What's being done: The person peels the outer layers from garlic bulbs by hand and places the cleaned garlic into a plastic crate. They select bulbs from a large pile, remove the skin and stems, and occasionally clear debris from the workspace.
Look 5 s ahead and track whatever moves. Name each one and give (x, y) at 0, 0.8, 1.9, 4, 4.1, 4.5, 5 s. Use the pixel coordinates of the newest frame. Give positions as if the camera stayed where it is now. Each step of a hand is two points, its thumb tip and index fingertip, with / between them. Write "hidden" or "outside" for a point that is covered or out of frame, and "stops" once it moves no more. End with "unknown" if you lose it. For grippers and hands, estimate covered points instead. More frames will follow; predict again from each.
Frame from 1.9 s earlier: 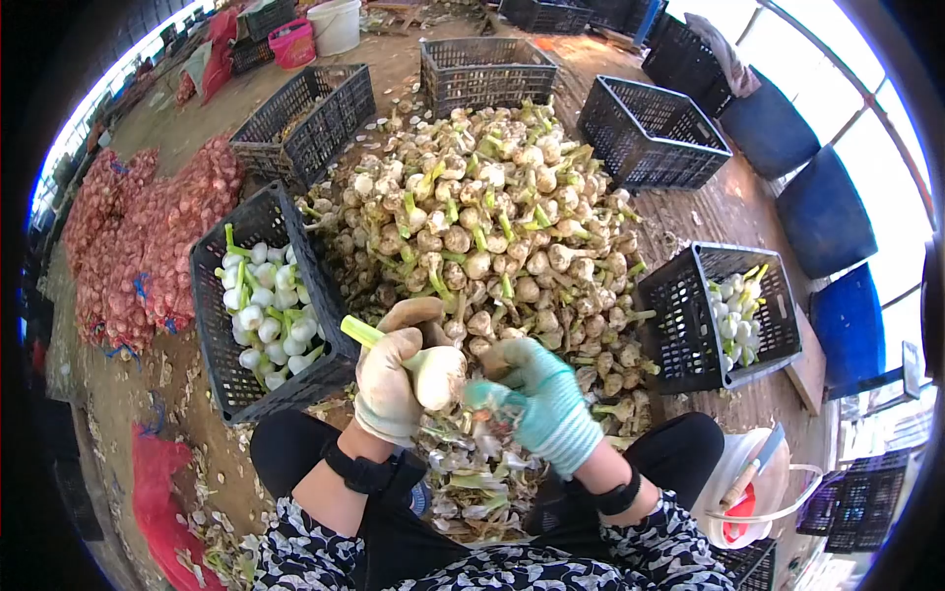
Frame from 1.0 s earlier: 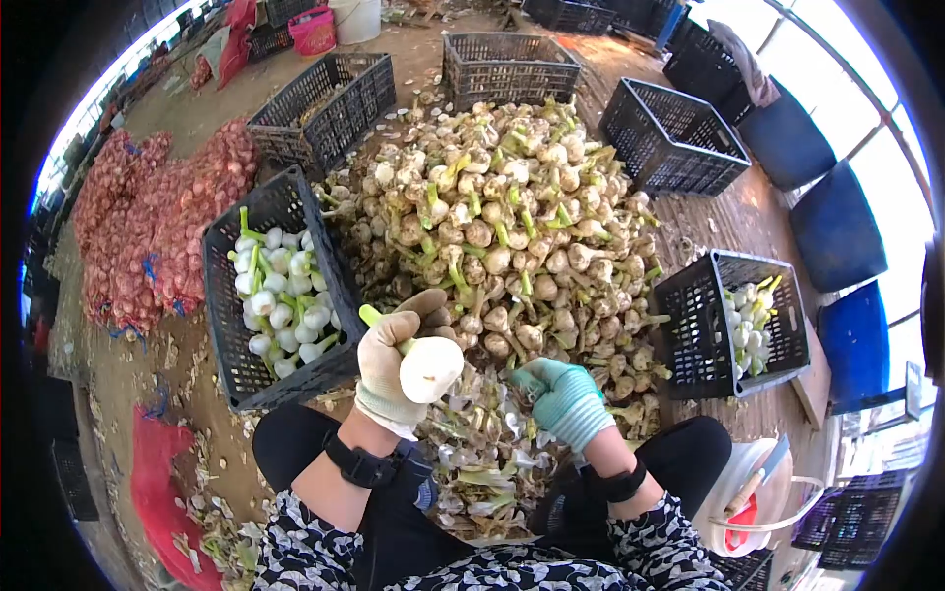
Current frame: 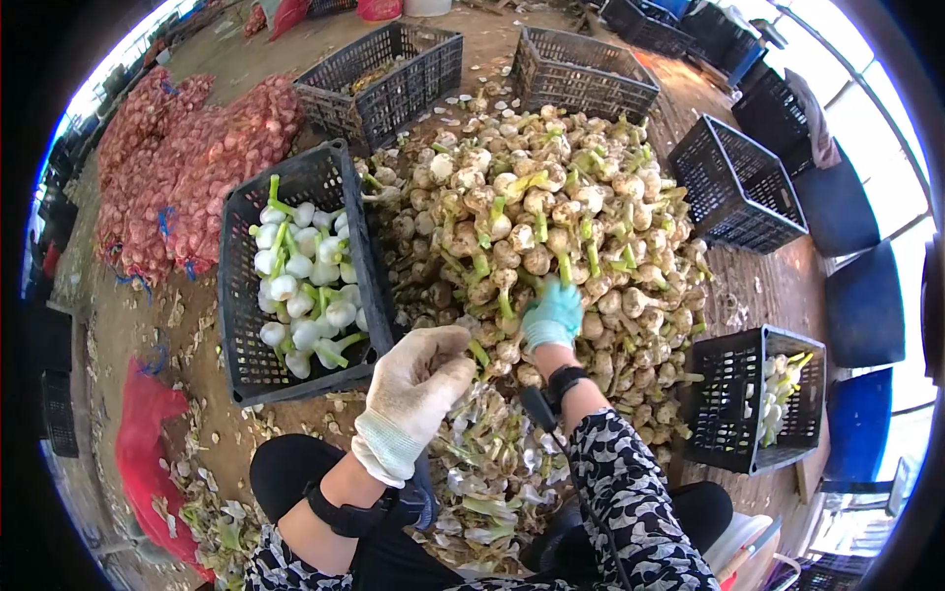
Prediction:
garlic bulb with thick yellow-green stem: hidden (528, 407) (535, 406) (476, 421) (472, 418) hidden hidden
left hand: (461, 364)/(466, 342) (502, 371)/(543, 373) (516, 381)/(530, 356) (465, 379)/(482, 360) (462, 374)/(476, 353) (396, 329)/(310, 269) (454, 344)/(469, 332)
right hand: (540, 308)/(550, 278) (554, 414)/(544, 351) (562, 417)/(566, 396) (596, 385)/(593, 387) (531, 444)/(536, 409) (570, 330)/(576, 323) (591, 326)/(592, 315)

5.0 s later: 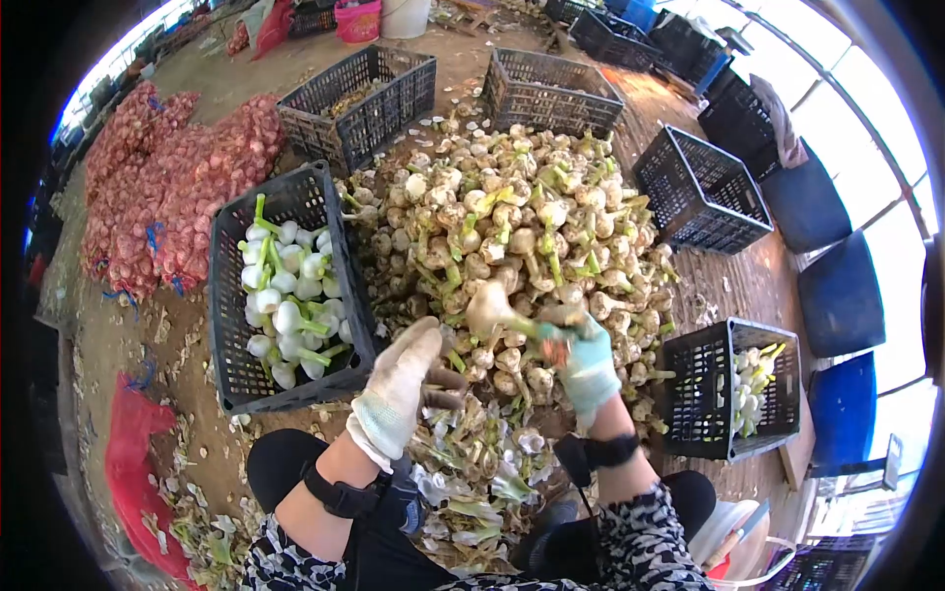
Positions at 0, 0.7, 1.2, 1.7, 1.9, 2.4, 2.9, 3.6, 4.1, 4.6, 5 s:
garlic bulb with pale yellow stem: (492, 310) (517, 405) (501, 398) (517, 391) (518, 406) (527, 425) (527, 424) (490, 407) (572, 434) hidden hidden
left hand: (430, 334)/(443, 328) (536, 450)/(512, 375) (483, 379)/(505, 364) (531, 412)/(513, 361) (538, 444)/(527, 384) (536, 463)/(540, 391) (540, 460)/(537, 390) (469, 382)/(505, 361) (457, 363)/(472, 352) (213, 454)/(224, 429) (418, 387)/(429, 373)
right hand: (553, 320)/(553, 310) (549, 392)/(545, 378) (543, 404)/(536, 391) (558, 422)/(556, 401) (579, 404)/(567, 388) (559, 427)/(552, 390) (559, 416)/(556, 412) (512, 437)/(521, 378) (589, 445)/(565, 422) (385, 367)/(380, 335) (510, 443)/(500, 424)

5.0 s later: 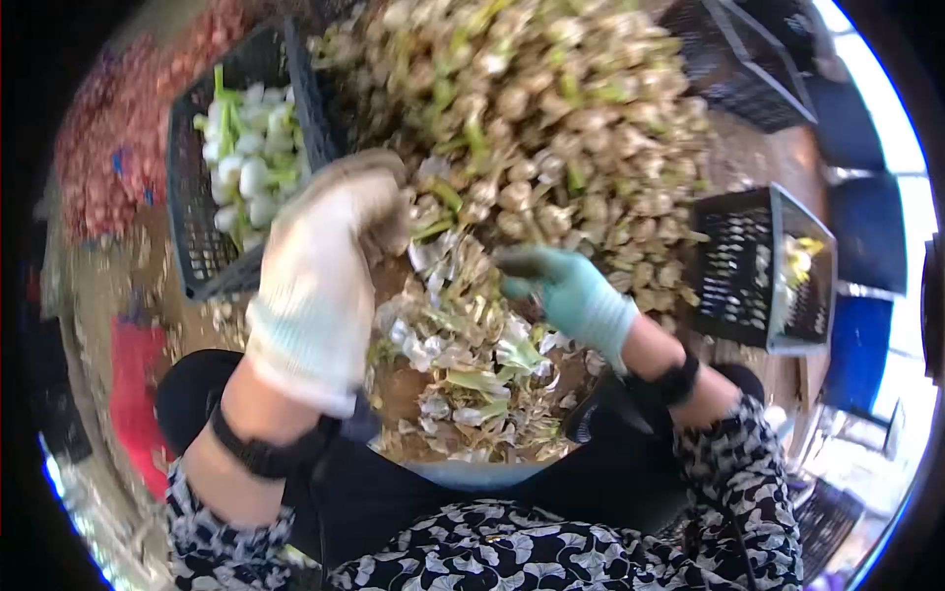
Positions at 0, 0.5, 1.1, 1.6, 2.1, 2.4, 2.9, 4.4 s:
wooden stool with blue padded seat: (475, 474) (475, 474) (475, 474) (463, 546) (600, 276) (458, 420) (453, 365) (484, 352)
heap of garlic peelings: (470, 352) (470, 352) (470, 352) (470, 352) (470, 352) (470, 352) (470, 352) (481, 376)
left hand: (353, 178)/(376, 160) (376, 192)/(388, 202) (390, 268)/(409, 276) (356, 330)/(368, 330) (638, 305)/(527, 208) (392, 545)/(358, 494) (478, 487)/(456, 447) (380, 304)/(386, 303)
right hand: (514, 288)/(501, 262) (564, 311)/(559, 280) (553, 424)/(543, 385) (498, 559)/(505, 548) (625, 492)/(617, 440) (569, 468)/(549, 440) (530, 424)/(513, 382) (422, 357)/(434, 314)

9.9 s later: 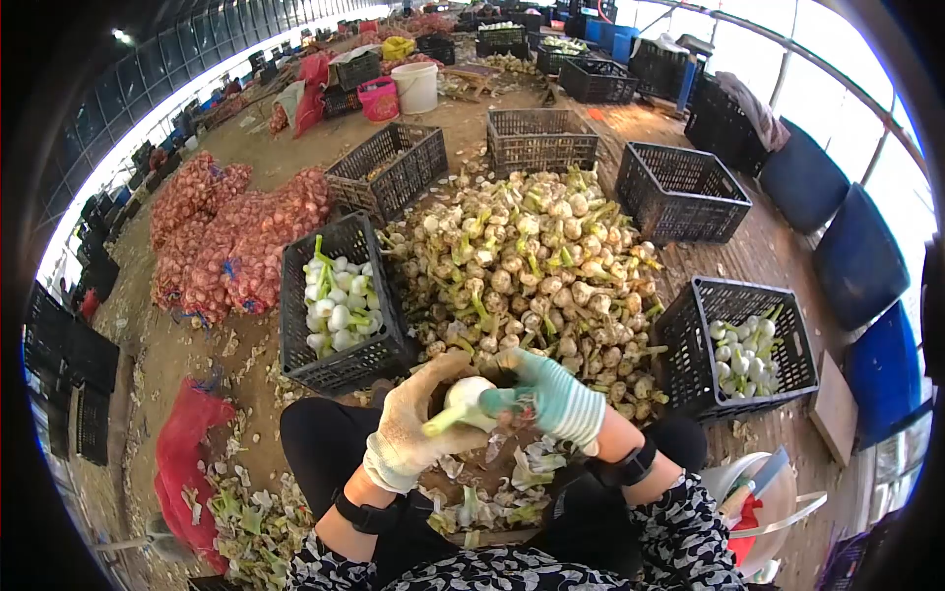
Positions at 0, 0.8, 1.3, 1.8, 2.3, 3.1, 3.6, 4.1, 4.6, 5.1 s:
garlic bulb with pale green stem: (470, 402) (447, 403) (457, 395) (378, 330) hidden hidden hidden hidden hidden hidden
garlic bulb with yellow-green stem: hidden hidden hidden hidden hidden (524, 343) (540, 344) (549, 343) (550, 341) (534, 336)
left hand: (483, 438)/(465, 360) (433, 380)/(434, 345) (445, 367)/(443, 335) (350, 314)/(378, 296) (470, 348)/(481, 348) (505, 339)/(525, 347) (551, 352)/(534, 323) (564, 358)/(545, 331) (563, 355)/(542, 332) (524, 331)/(533, 330)
right hand: (504, 370)/(490, 360) (467, 413)/(469, 410) (495, 369)/(487, 360) (571, 366)/(565, 355) (555, 328)/(558, 315) (558, 341)/(542, 331) (559, 336)/(548, 336) (564, 342)/(561, 335) (565, 337)/(561, 329) (557, 372)/(552, 366)

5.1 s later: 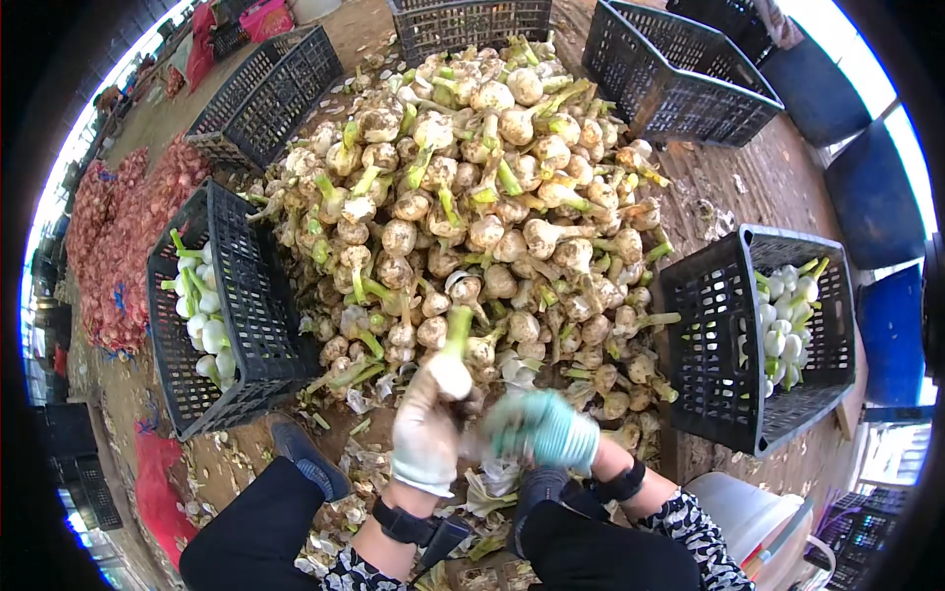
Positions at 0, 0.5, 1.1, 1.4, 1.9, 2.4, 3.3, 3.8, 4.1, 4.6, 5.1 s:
garlic bulb with yellow-green stem: (449, 374) (468, 389) (479, 394) (476, 415) (470, 415) (450, 411) (783, 339) hidden hidden hidden hidden
left hand: (426, 375)/(449, 356) (472, 402)/(458, 366) (468, 392)/(471, 365) (471, 421)/(481, 386) (478, 447)/(474, 385) (418, 396)/(439, 381) (411, 382)/(424, 370) (429, 382)/(461, 382) (477, 417)/(444, 370) (503, 428)/(454, 366) (448, 383)/(466, 362)
right hand: (499, 437)/(488, 425) (492, 389)/(485, 357) (498, 401)/(499, 379) (517, 410)/(506, 395) (527, 411)/(511, 387) (508, 379)/(511, 368) (643, 323)/(601, 305) (474, 408)/(462, 379) (483, 389)/(481, 378) (490, 379)/(489, 371) (498, 396)/(497, 380)

